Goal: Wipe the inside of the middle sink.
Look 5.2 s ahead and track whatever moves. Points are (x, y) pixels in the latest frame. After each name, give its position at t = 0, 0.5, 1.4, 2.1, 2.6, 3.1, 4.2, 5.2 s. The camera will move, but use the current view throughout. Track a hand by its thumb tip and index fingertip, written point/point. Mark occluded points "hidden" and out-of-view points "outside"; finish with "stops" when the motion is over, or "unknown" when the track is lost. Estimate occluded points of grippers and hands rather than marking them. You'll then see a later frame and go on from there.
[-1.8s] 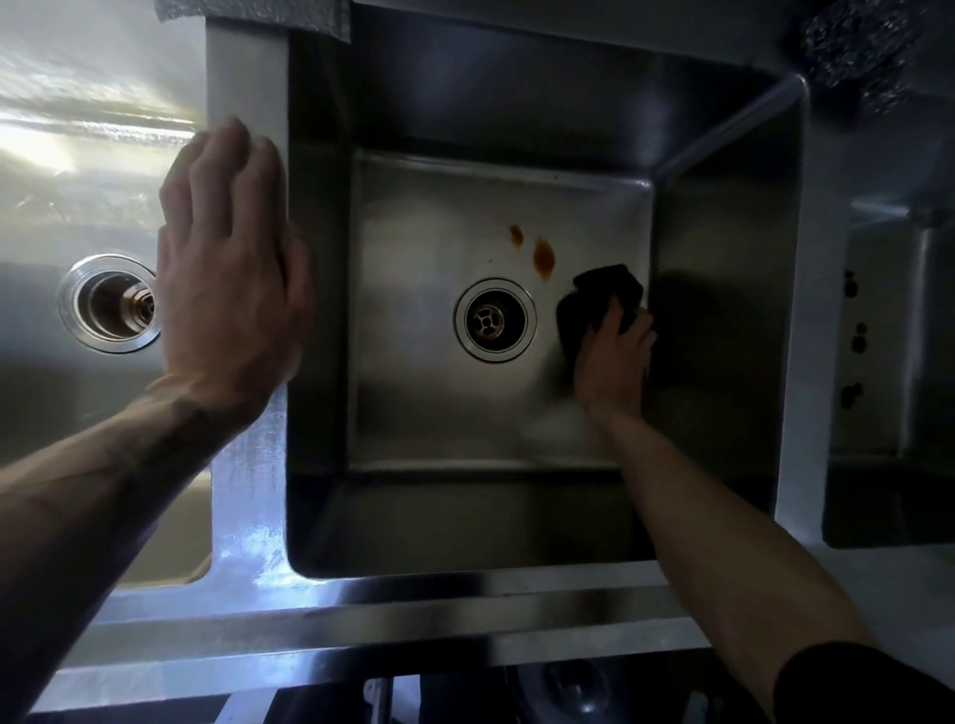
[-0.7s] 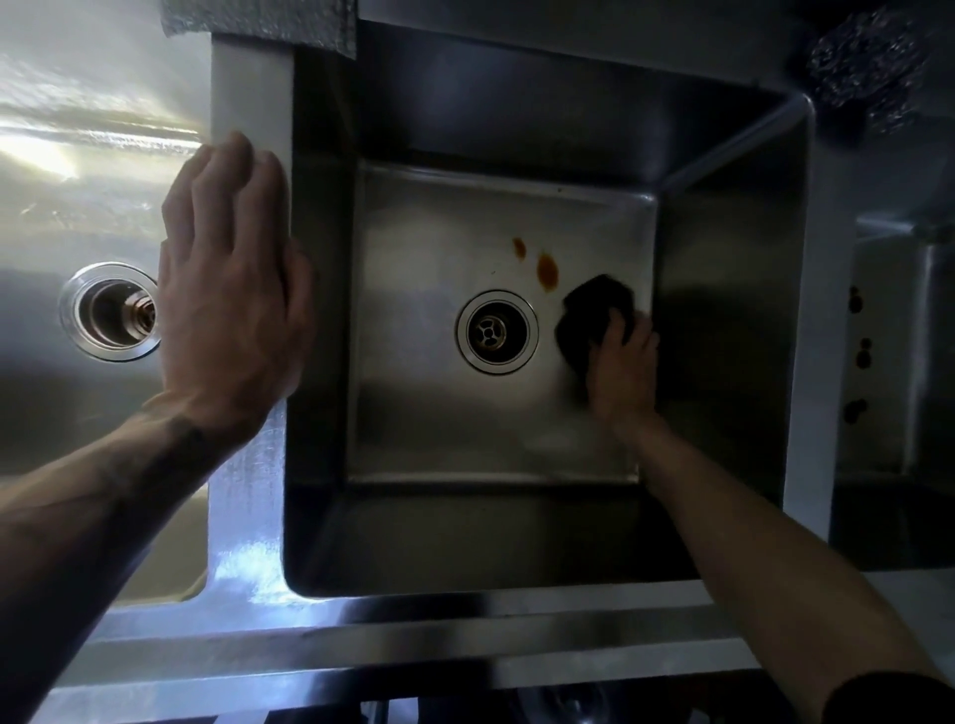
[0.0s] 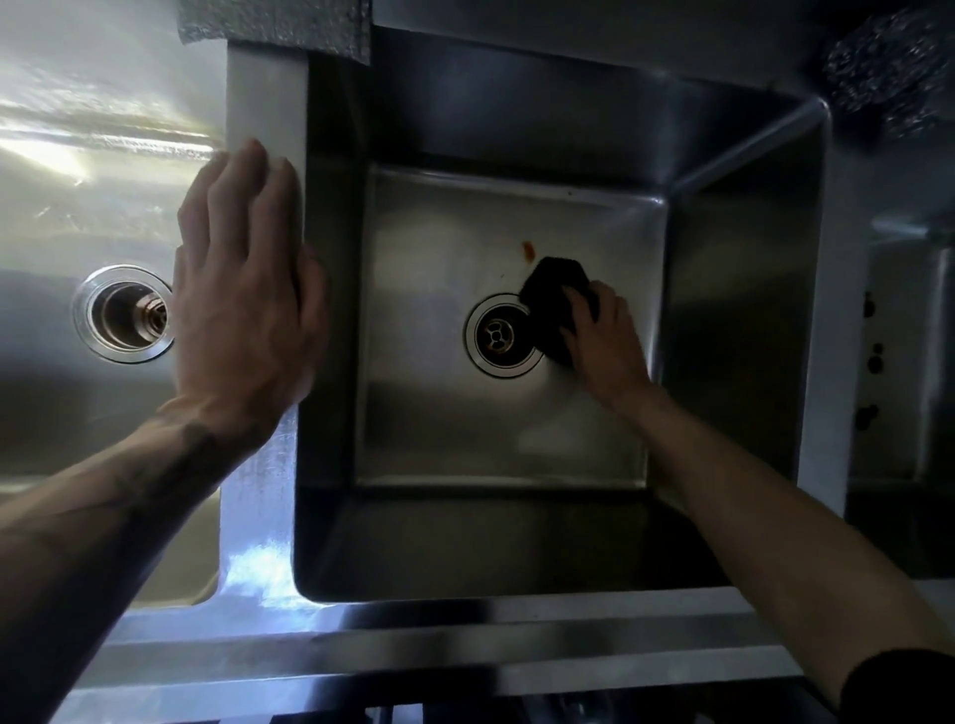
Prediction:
dark green cloth: (555, 302) (601, 278) (569, 239) (510, 260) (454, 306) (507, 382) (360, 227) (345, 177)
left hand: (292, 248)/(270, 166) (293, 246)/(269, 166) (295, 243)/(269, 166) (295, 243)/(268, 165) (293, 245)/(269, 166) (295, 245)/(268, 167) (280, 233)/(262, 166) (265, 245)/(263, 164)
right hand: (568, 326)/(576, 287) (604, 300)/(626, 266) (571, 261)/(602, 233) (528, 286)/(528, 245) (469, 325)/(454, 294) (511, 386)/(529, 349) (357, 194)/(377, 198) (328, 154)/(334, 146)

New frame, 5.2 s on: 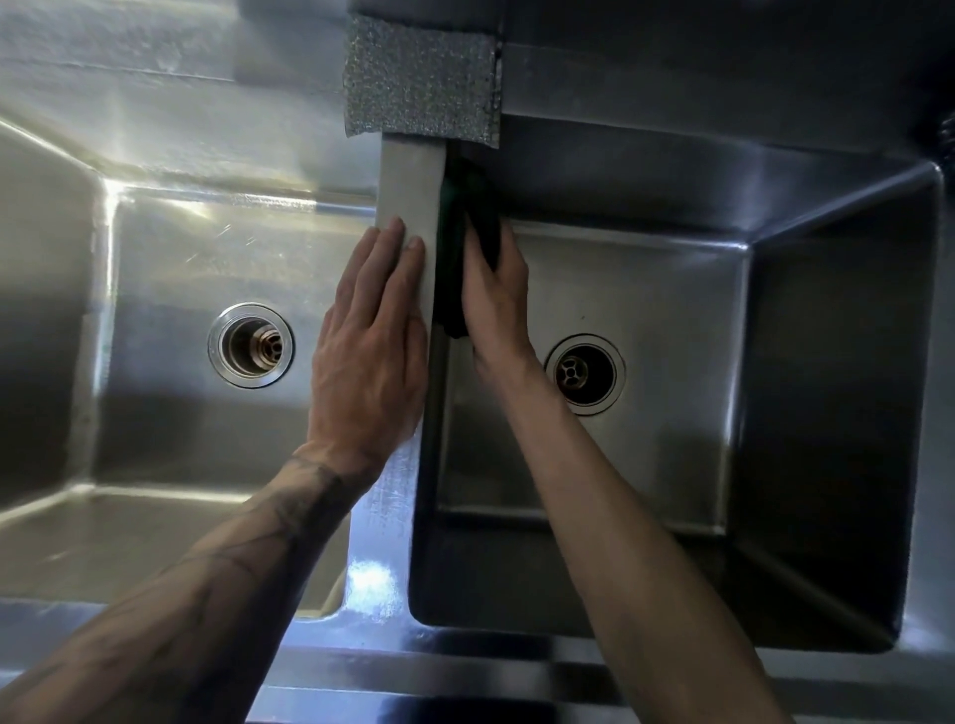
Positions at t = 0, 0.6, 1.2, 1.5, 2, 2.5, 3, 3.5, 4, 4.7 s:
dark green cloth: (464, 239) (456, 285) (455, 327) (452, 355) (448, 380) (444, 408) (442, 459) (438, 499) (465, 281) (443, 481)
right hand: (455, 222)/(455, 212) (449, 249)/(449, 255) (446, 315)/(444, 304) (444, 341)/(440, 329) (438, 367)/(441, 355) (435, 392)/(437, 391) (439, 441)/(434, 428) (436, 480)/(436, 473) (446, 254)/(442, 264) (435, 464)/(434, 446)

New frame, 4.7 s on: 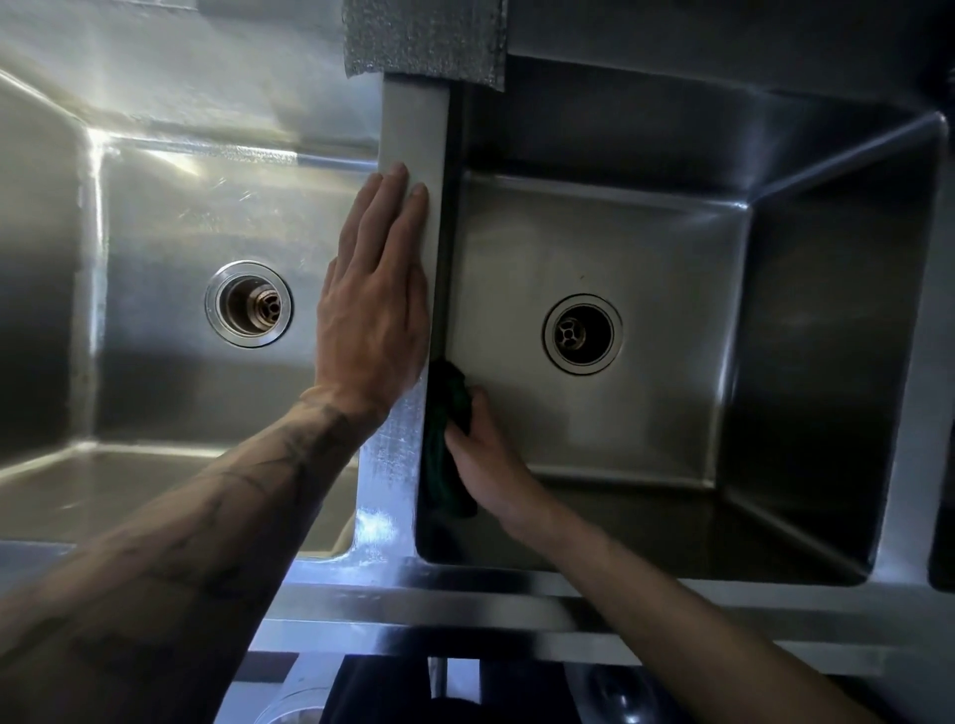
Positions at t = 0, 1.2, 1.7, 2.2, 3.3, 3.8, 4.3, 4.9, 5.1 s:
dark green cloth: (446, 433) (469, 497) (502, 512) (514, 504) (580, 513) (606, 505) (645, 521) (661, 506) (677, 512)
left hand: (403, 257)/(410, 182) (415, 409)/(401, 352) (431, 482)/(397, 421) stops
right hand: (439, 416)/(437, 399) (456, 502)/(462, 485) (484, 510)/(477, 496) (506, 492)/(490, 473) (579, 509)/(568, 497) (600, 496)/(590, 487) (640, 513)/(632, 505) (657, 495)/(653, 488) (678, 506)/(672, 500)

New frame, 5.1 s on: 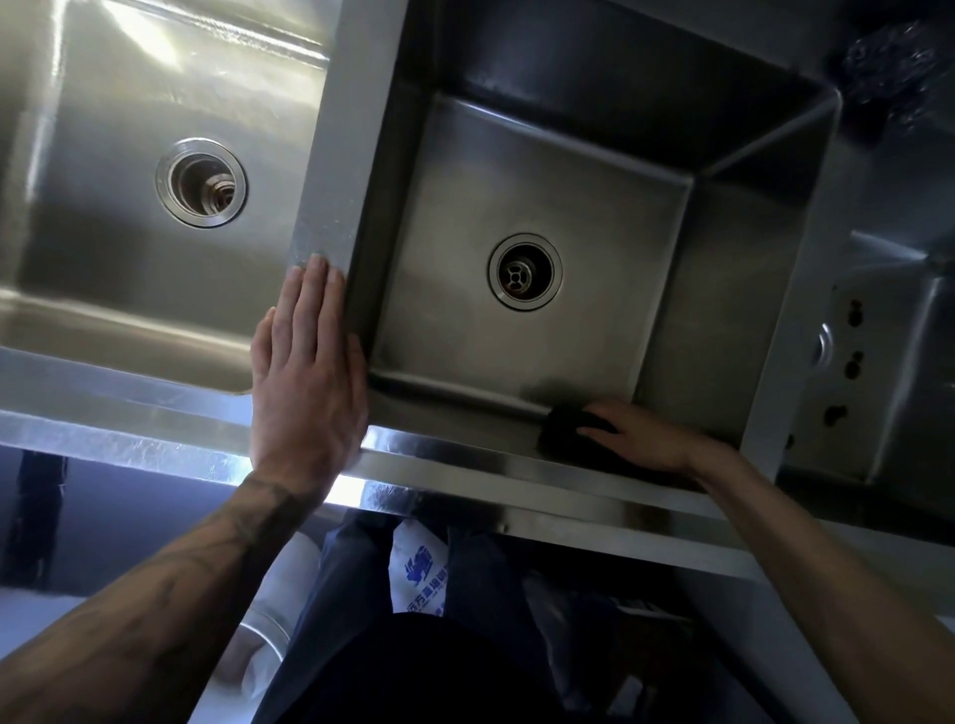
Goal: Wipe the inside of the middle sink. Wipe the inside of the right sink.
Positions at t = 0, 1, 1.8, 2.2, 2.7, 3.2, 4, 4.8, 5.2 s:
dark green cloth: (582, 439) (409, 395) (585, 437) (457, 397) (569, 325) (627, 357) (687, 379) (688, 337) (694, 319)
left hand: (346, 338)/(323, 271) (345, 337)/(322, 271) (345, 339)/(323, 273) (348, 339)/(324, 276) (562, 317)/(550, 317) (655, 366)/(626, 363) (704, 351)/(680, 361) (706, 309)/(684, 319) (710, 292)/(692, 301)
right hand: (583, 431)/(580, 430) (399, 383)/(405, 373) (576, 423)/(583, 416) (470, 396)/(455, 371) (559, 340)/(569, 315) (821, 362)/(846, 344) (796, 348)/(822, 332) (801, 345)/(834, 326) (797, 346)/(831, 327)

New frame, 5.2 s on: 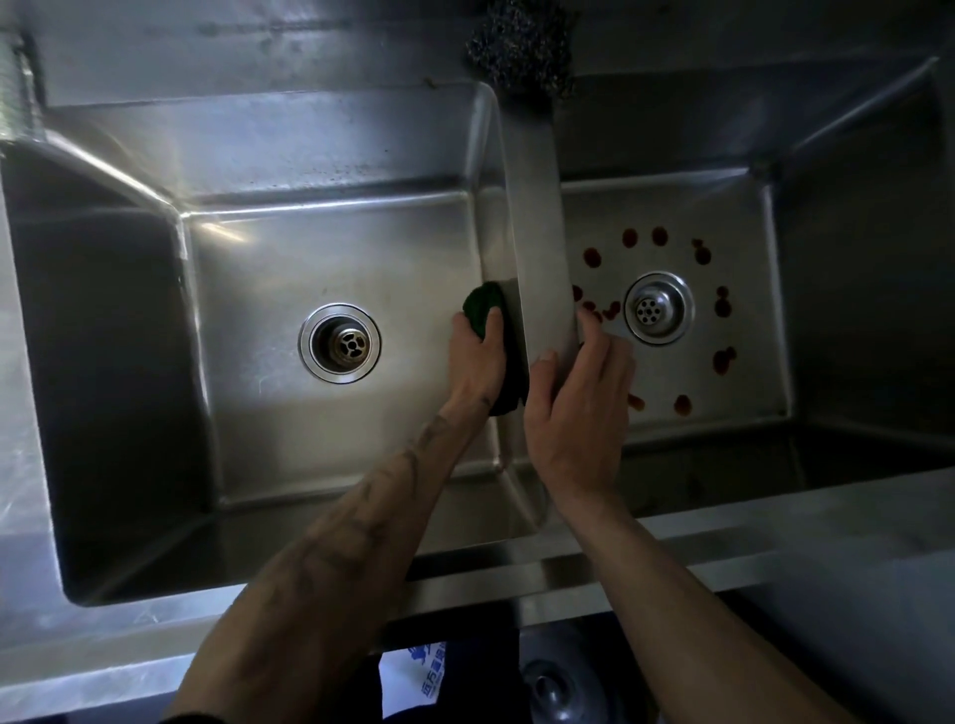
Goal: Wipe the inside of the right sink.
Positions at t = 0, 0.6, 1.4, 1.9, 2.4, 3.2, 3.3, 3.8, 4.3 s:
dark green cloth: (494, 337) (491, 265) (478, 179) (472, 208) (485, 367) (481, 218) (476, 197) (505, 266) (709, 258)
left hand: (493, 307)/(488, 319) (492, 245)/(490, 264) (480, 147)/(479, 168) (476, 176)/(453, 182) (496, 353)/(485, 354) (486, 181)/(480, 188) (480, 165)/(474, 164) (518, 214)/(520, 228) (716, 179)/(697, 229)
right hand: (550, 349)/(584, 314) (550, 349)/(580, 315) (549, 349)/(580, 316) (551, 346)/(580, 314) (549, 347)/(579, 316) (550, 348)/(580, 317) (549, 349)/(578, 316) (551, 350)/(581, 315) (692, 296)/(712, 228)

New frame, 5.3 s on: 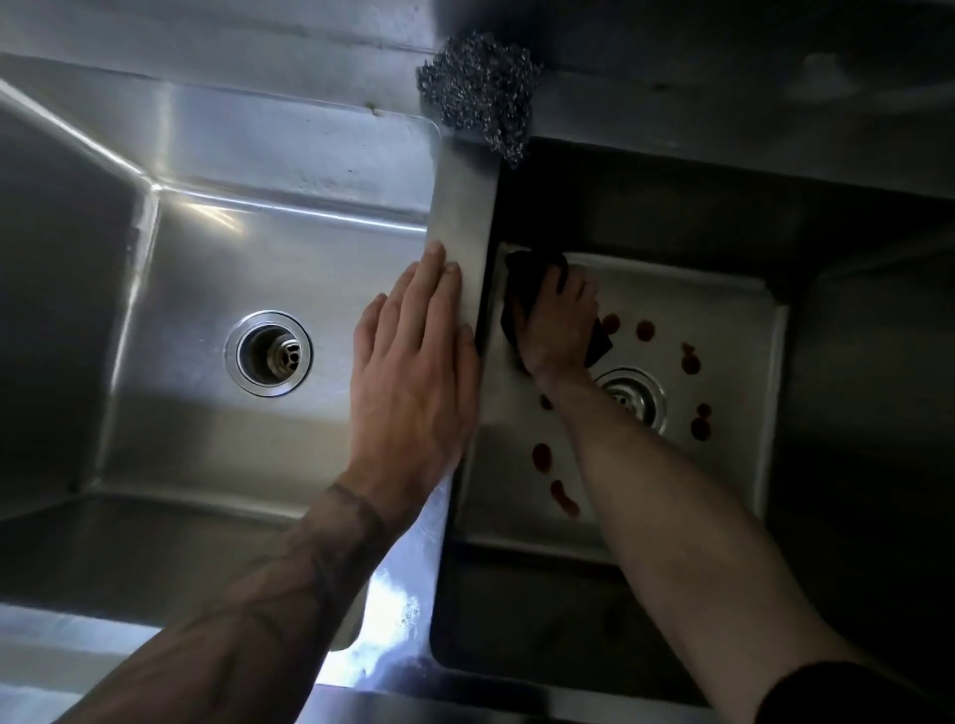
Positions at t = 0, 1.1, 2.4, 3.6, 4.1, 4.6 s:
dark green cloth: (543, 299) (564, 298) (545, 308) (543, 331) (524, 369) (514, 424)
right hand: (518, 295)/(552, 279) (556, 289)/(578, 268) (532, 313)/(547, 282) (533, 337)/(544, 308) (517, 383)/(522, 347) (504, 438)/(501, 403)

